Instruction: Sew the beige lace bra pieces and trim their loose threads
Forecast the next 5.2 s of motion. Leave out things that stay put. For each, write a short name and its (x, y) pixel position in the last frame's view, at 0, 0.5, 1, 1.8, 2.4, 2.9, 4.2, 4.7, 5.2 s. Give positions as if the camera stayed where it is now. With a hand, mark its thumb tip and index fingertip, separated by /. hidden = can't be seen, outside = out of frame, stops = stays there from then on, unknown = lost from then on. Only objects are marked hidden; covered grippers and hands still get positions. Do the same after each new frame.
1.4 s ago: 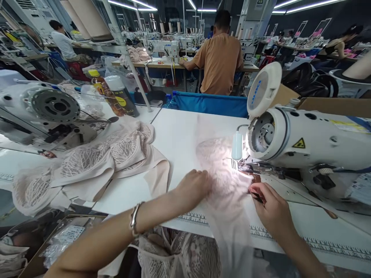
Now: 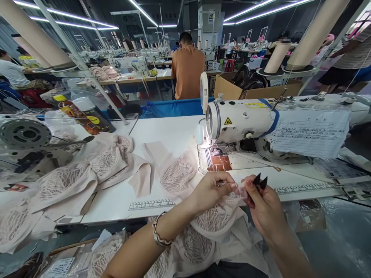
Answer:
beige lace bra: (198, 195) (198, 197) (198, 196) (219, 208) (224, 250) (218, 266) (215, 272) outside (241, 269)
black thread snips: (259, 185) (255, 186) (254, 186) (248, 228) (242, 268) (251, 228) (253, 227) (246, 271) (259, 248)
left hand: (246, 185)/(237, 193) (241, 182)/(234, 187) (244, 182)/(235, 188) (217, 212)/(208, 213) outside (197, 248)/(178, 233) (196, 223)/(179, 221) (221, 233)/(197, 224) (238, 260)/(240, 243)
right hand: (246, 179)/(244, 190) (239, 184)/(240, 188) (240, 183)/(240, 190) unknown

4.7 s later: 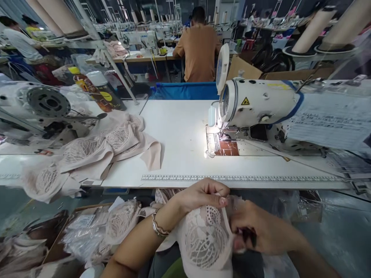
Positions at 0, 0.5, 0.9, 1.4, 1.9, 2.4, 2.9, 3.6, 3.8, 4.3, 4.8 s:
beige lace bra: (212, 239) (243, 233) (231, 222) (226, 211) (225, 208) (230, 210) (239, 215) (235, 214) (237, 215) (237, 214) (244, 219)
black thread snips: (248, 234) (262, 219) (251, 221) (275, 215) (271, 207) (292, 203) (263, 205) (273, 202) (275, 202) (278, 199) (269, 201)
left hand: (230, 200)/(206, 194) (241, 225)/(244, 213) (230, 208)/(231, 205) (212, 193)/(207, 192) (207, 189)/(205, 192) (215, 198)/(210, 196) (239, 204)/(234, 213) (240, 200)/(227, 206) (240, 200)/(229, 205) (240, 200)/(227, 204) (253, 202)/(248, 206)
right hand: (236, 245)/(250, 244) (241, 211)/(246, 224) (241, 207)/(233, 211) (255, 209)/(255, 215) (256, 196)/(259, 203) (267, 199)/(272, 208) (242, 204)/(247, 201) (255, 192)/(261, 204) (256, 192)/(264, 204) (258, 190)/(264, 203) (253, 193)/(256, 197)

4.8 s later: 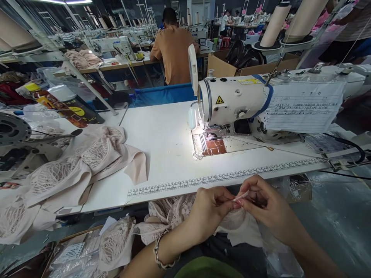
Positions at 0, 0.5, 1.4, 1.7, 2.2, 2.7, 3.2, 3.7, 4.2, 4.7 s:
beige lace bra: (233, 221) (230, 218) (228, 218) (229, 218) (224, 218) (217, 214) (214, 210) (215, 211) (234, 226) (236, 223)
black thread snips: (254, 198) (253, 196) (243, 189) (245, 192) (284, 203) (291, 196) (270, 191) (280, 188) (250, 209) (251, 203)
left hand: (240, 202)/(236, 206) (240, 196)/(237, 201) (238, 199)/(235, 202) (240, 199)/(226, 193) (212, 211)/(208, 212) (197, 202)/(192, 195) (192, 197)/(186, 195) (193, 198)/(186, 196) (238, 221)/(235, 217) (240, 206)/(238, 210)
right hand: (238, 193)/(242, 195) (250, 189)/(244, 202) (242, 183)/(241, 193) (233, 188)/(236, 199) (265, 192)/(261, 199) (269, 188)/(270, 193) (252, 189)/(250, 188) (256, 186)/(258, 192) (234, 207)/(244, 217) (236, 202)/(243, 211)

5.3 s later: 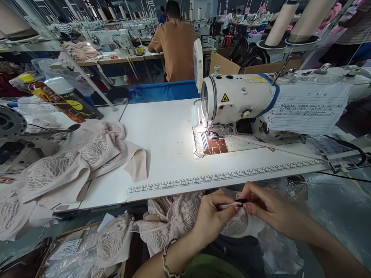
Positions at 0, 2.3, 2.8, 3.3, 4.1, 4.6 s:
beige lace bra: (54, 176) (54, 176) (48, 181) (203, 198) (206, 169) (208, 172)
black thread snips: (248, 202) hidden hidden hidden (214, 164) (206, 169)
left hand: (245, 205)/(244, 208) (150, 205)/(151, 202) outside/(14, 190) (164, 190)/(174, 190) (194, 171)/(191, 187) (199, 174)/(187, 192)

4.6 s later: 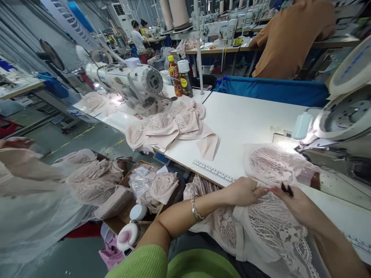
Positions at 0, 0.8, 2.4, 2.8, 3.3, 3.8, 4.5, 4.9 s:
beige lace bra: (275, 193) (265, 192) (313, 203) (307, 201) (310, 199) (312, 199) (314, 204) (311, 206)
black thread snips: (287, 191) (266, 197) hidden (311, 169) (309, 172) (311, 168) (306, 171) (295, 171)
left hand: (273, 190)/(251, 197) (267, 161)/(247, 177) (296, 196)/(304, 180) (289, 180)/(280, 181) (290, 178)/(285, 179) (291, 179)/(287, 179) (293, 184)/(292, 165) (292, 185)/(291, 168)
right hand: (265, 182)/(281, 197) (261, 194)/(266, 202) unknown

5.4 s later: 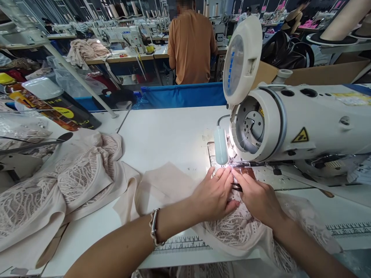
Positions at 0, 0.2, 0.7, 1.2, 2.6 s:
beige lace bra: (265, 228) (266, 228) (263, 224) (253, 212) (239, 197)
black thread snips: (237, 187) (237, 187) (239, 182) (241, 186) (251, 189)
left hand: (240, 202)/(234, 174) (239, 200)/(232, 172) (238, 198)/(232, 174) (225, 193)/(232, 192) (235, 193)/(226, 191)
right hand: (247, 183)/(232, 171) (248, 182)/(232, 170) (247, 181)/(236, 172) (249, 182)/(232, 171) (259, 187)/(233, 170)

